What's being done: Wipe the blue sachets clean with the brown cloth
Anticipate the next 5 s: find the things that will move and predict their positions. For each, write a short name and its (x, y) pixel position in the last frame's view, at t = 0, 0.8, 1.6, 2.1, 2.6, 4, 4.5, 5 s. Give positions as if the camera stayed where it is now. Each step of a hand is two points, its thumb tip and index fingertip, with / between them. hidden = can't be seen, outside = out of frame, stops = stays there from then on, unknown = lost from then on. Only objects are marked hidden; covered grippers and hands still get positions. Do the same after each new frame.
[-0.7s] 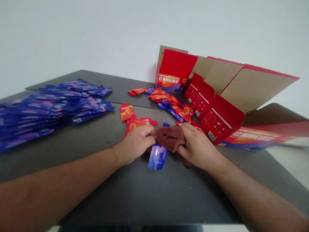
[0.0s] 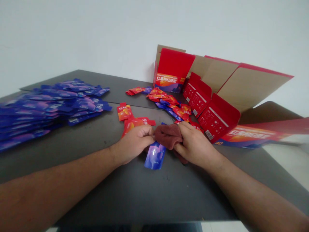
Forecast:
blue sachet: (155, 154) (154, 158) (156, 157) (155, 159) (155, 156) (159, 130) (157, 137) (157, 130)
brown cloth: (168, 136) (166, 143) (169, 135) (169, 135) (171, 131) (162, 146) (159, 165) (163, 147)
left hand: (159, 140)/(153, 141) (159, 140)/(154, 142) (159, 142)/(157, 144) (158, 144)/(154, 147) (156, 144)/(151, 146) (159, 135)/(150, 137) (158, 133)/(149, 135) (156, 132)/(149, 133)
right hand: (174, 143)/(175, 141) (173, 144)/(174, 142) (173, 141)/(171, 136) (173, 141)/(171, 136) (175, 138)/(172, 134) (169, 150)/(167, 147) (167, 157)/(163, 155) (170, 150)/(169, 147)

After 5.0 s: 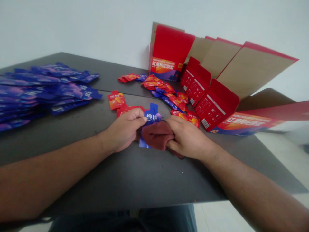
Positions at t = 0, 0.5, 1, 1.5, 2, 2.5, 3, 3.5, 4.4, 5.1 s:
blue sachet: (152, 119) (152, 120) (152, 121) (148, 142) (153, 121) (148, 143) (153, 122) (148, 142) (147, 145) (148, 143)
brown cloth: (158, 136) (156, 139) (155, 141) (160, 131) (155, 140) (159, 131) (155, 140) (160, 129) (157, 134) (160, 129)

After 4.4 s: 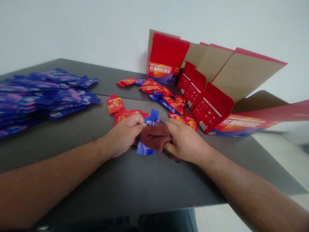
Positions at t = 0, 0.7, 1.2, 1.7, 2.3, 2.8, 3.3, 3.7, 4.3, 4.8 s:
blue sachet: (145, 149) (146, 146) (152, 125) (147, 145) (146, 147) (143, 152) (147, 145) (145, 148) (146, 145) (143, 152)
brown cloth: (155, 137) (158, 132) (154, 144) (159, 131) (158, 132) (155, 140) (159, 131) (158, 133) (160, 131) (155, 139)

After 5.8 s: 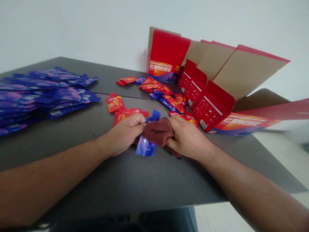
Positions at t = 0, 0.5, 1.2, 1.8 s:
blue sachet: (145, 146) (143, 151) (143, 151) (152, 125)
brown cloth: (158, 132) (156, 139) (156, 138) (155, 142)

